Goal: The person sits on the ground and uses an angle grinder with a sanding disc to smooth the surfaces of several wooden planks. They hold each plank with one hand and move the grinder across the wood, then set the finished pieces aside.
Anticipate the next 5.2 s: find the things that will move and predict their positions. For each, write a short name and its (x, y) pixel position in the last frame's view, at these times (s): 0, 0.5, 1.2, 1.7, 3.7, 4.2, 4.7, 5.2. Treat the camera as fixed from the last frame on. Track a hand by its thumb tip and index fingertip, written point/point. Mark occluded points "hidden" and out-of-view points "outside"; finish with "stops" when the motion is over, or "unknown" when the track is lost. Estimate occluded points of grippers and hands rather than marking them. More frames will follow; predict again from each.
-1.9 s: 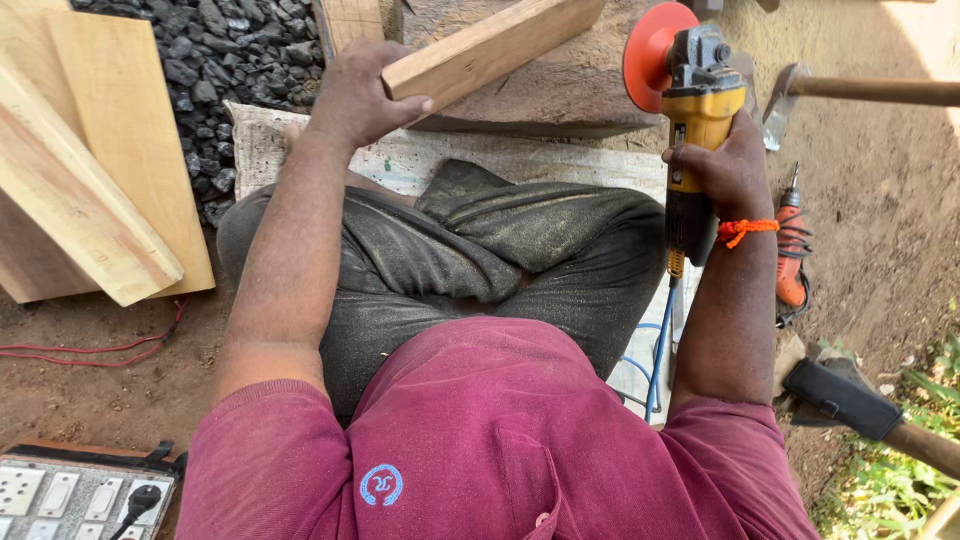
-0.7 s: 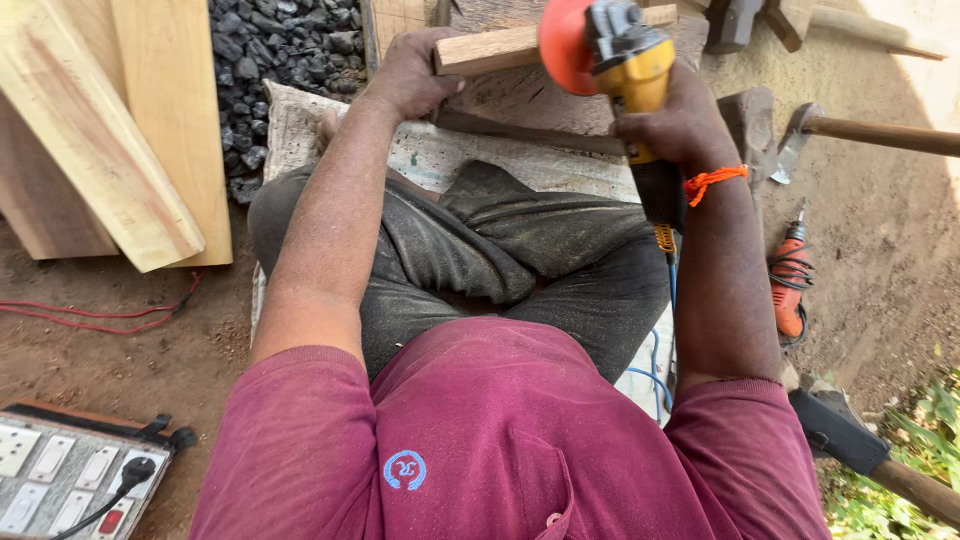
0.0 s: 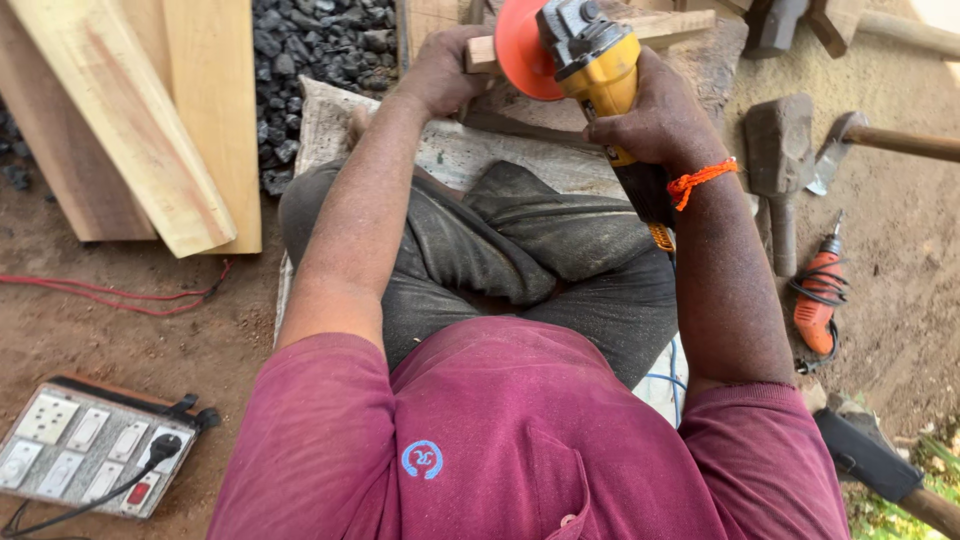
yellow angle grinder with orange sanding disc: (606, 87) (707, 91) (671, 95) (649, 90) (581, 86) (654, 100) (572, 86) (558, 62)
short bare wooden plank: (591, 40) (571, 45) (570, 46) (566, 47) hidden (562, 35) (575, 30) (587, 25)
right hand: (591, 135)/(610, 63) (679, 129)/(702, 80) (643, 134)/(659, 82) (628, 132)/(651, 72) (576, 128)/(595, 68) (632, 140)/(653, 89) (561, 134)/(579, 72) (550, 108)/(567, 45)

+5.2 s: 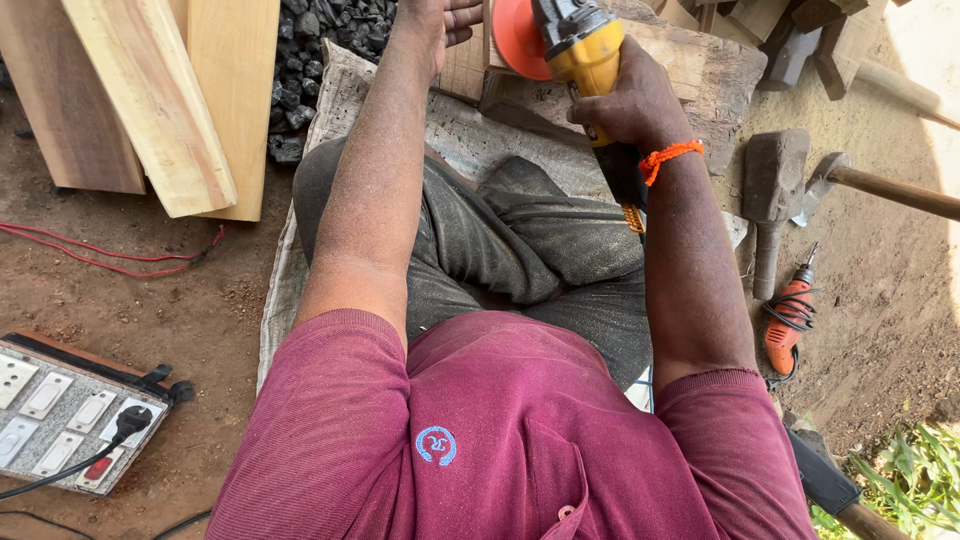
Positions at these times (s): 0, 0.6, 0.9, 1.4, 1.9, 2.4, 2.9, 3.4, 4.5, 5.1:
yellow angle grinder with orange sanding disc: (591, 69) (688, 115) (679, 112) (668, 84) (731, 108) (738, 149) (720, 142) (705, 99) (757, 170) (759, 171)
short bare wooden plank: (618, 36) (591, 44) (582, 43) (561, 42) (578, 46) (582, 47) (578, 47) (570, 45) (594, 57) (603, 61)
left hand: outside outside outside outside outside outside outside outside (470, 71)/(539, 27) (493, 90)/(540, 32)
right hand: (576, 115)/(601, 53) (662, 148)/(680, 111) (653, 145)/(678, 103) (647, 121)/(673, 74) (704, 136)/(720, 100) (710, 177)/(731, 144) (695, 173)/(720, 137) (686, 136)/(712, 100) (729, 190)/(747, 162) (729, 196)/(751, 169)

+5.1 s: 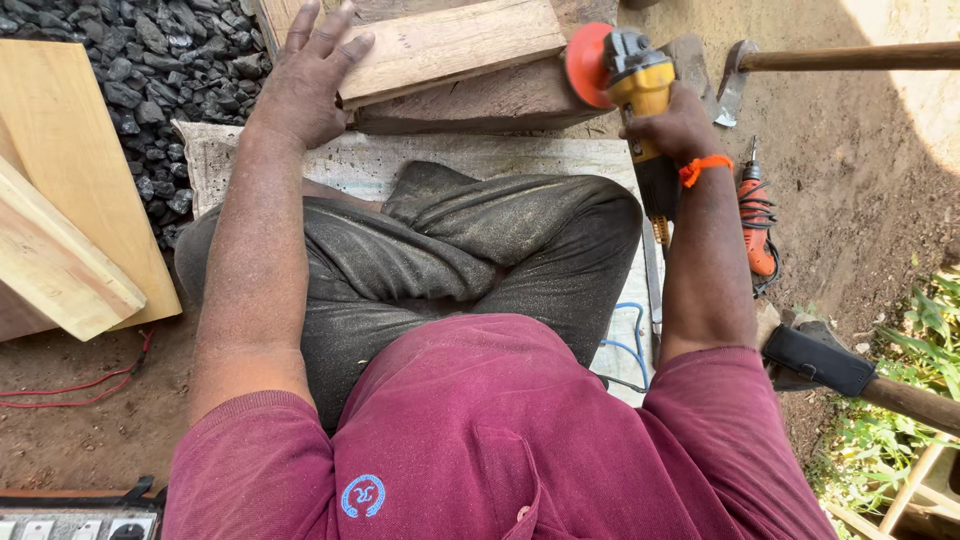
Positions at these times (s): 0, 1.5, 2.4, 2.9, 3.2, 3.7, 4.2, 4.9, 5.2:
yellow angle grinder with orange sanding disc: (645, 99) (496, 54) (605, 39) (465, 62) (579, 45) (649, 94) (665, 163) (661, 149) (636, 143)
short bare wooden plank: (447, 48) (453, 26) (451, 32) (455, 32) (443, 37) (429, 32) (444, 53) (433, 41) (418, 32)
left hand: (355, 113)/(371, 43) (371, 76)/(361, 40) (375, 81)/(361, 46) (366, 81)/(358, 47) (370, 82)/(358, 51) (362, 66)/(336, 34) (342, 85)/(332, 37) (355, 90)/(335, 60) (354, 100)/(314, 49)
right hand: (625, 134)/(639, 99) (494, 109)/(491, 39) (584, 82)/(595, 39) (467, 117)/(465, 44) (559, 92)/(561, 43) (629, 114)/(632, 77) (664, 173)/(639, 138) (659, 165)/(632, 129) (625, 165)/(611, 135)

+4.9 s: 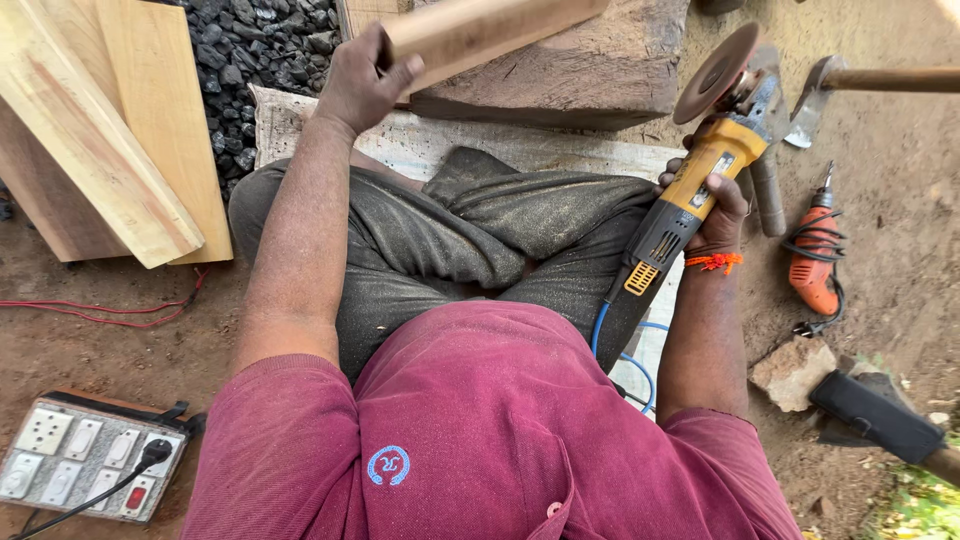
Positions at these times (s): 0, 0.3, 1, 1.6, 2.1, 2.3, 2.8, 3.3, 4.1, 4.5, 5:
yellow angle grinder with orange sanding disc: (715, 162) (689, 152) (499, 58) (625, 34) (690, 60) (630, 92) (498, 105) (579, 98) (679, 76) (702, 77) (644, 47)
short bare wooden plank: (495, 30) (484, 19) (526, 5) (500, 25) (485, 19) (480, 21) (508, 8) (474, 26) (485, 28) (482, 30) (475, 37)
left hand: (413, 71)/(398, 40) (410, 81)/(381, 28) (425, 78)/(398, 28) (423, 85)/(393, 31) (406, 71)/(392, 43) (388, 32)/(382, 29) (380, 3)/(400, 43) (376, 8)/(387, 41) (368, 5)/(377, 24) outside/(365, 15) (386, 4)/(367, 19)
right hand: (711, 178)/(688, 139) (673, 174)/(664, 142) (492, 108)/(508, 38) (598, 75)/(610, 25) (655, 90)/(674, 54) (604, 127)/(621, 77) (493, 149)/(505, 71) (558, 139)/(582, 72) (652, 107)/(666, 64) (669, 108)/(695, 60) (626, 88)/(641, 48)

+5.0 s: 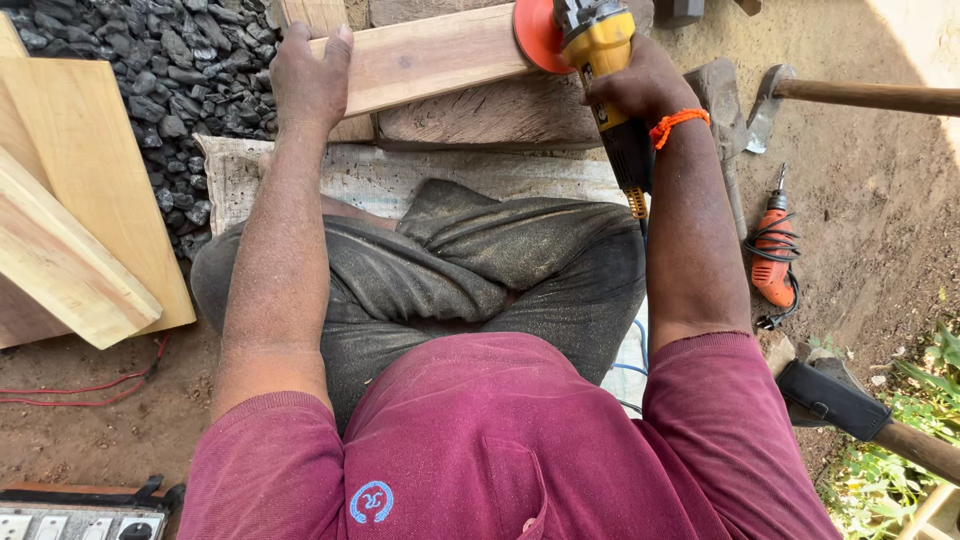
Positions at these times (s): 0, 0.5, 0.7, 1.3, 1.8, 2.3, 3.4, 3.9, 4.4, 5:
yellow angle grinder with orange sanding disc: (603, 57) (651, 112) (683, 143) (670, 151) (668, 161) (681, 131) (712, 167) (703, 165) (701, 164) (695, 153)
short bare wooden plank: (435, 56) (444, 51) (436, 42) outside outside outside stops
left hand: (343, 29)/(324, 45) (354, 28)/(323, 26) (400, 74)/outside (261, 68)/(177, 9) outside (231, 284)/(198, 265) (489, 202)/(485, 168) outside unknown
right hand: (589, 98)/(599, 58) (628, 131)/(633, 98) (671, 167)/(663, 135) (674, 162)/(651, 137) (676, 170)/(654, 144) (685, 145)/(665, 116) (712, 181)/(686, 137) (706, 177)/(676, 142) (707, 182)/(673, 149) (693, 168)/(669, 133)

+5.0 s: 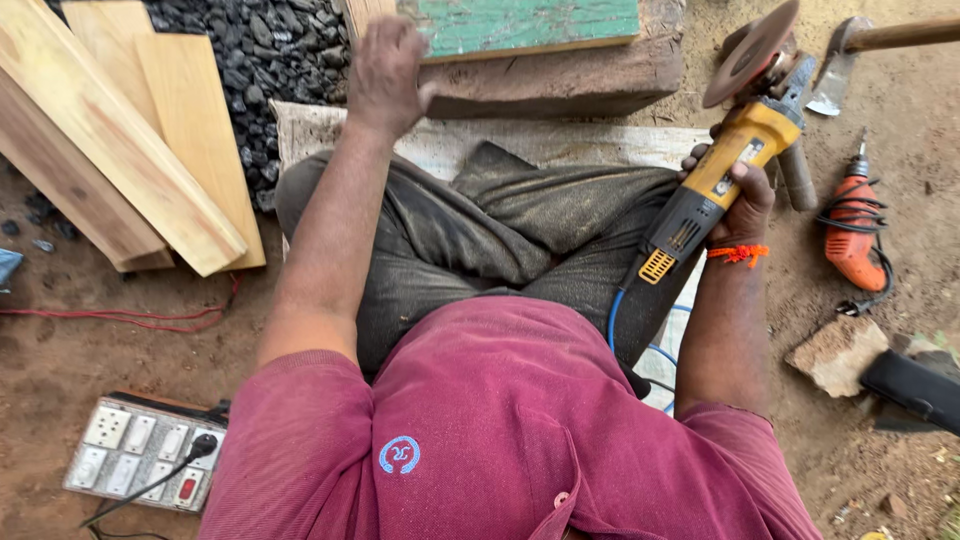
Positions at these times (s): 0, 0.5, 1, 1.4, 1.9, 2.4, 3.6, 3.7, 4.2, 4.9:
yellow angle grinder with orange sanding disc: (742, 150) (706, 136) (674, 88) (661, 79) (638, 71) (605, 52) (717, 83) (729, 96) (675, 79) (661, 63)
plank with peeling green paint: (522, 24) (509, 42) (509, 42) (506, 44) (500, 37) (496, 37) (507, 37) (504, 39) (463, 38) (472, 40)
left hand: (427, 82)/(419, 45) (529, 144)/(513, 137) (431, 98)/(381, 51) (437, 84)/(410, 57) (433, 90)/(393, 19) (433, 94)/(389, 11) (426, 69)/(389, 18) (426, 70)/(389, 24) (373, 27)/(351, 20) (383, 30)/(355, 23)
right hand: (738, 167)/(715, 129) (685, 157)/(688, 126) (647, 124)/(680, 79) (632, 115)/(654, 69) (610, 106)/(626, 62) (590, 97)/(605, 51) (683, 111)/(698, 69) (695, 125)/(708, 83) (651, 117)/(669, 76) (637, 101)/(660, 61)

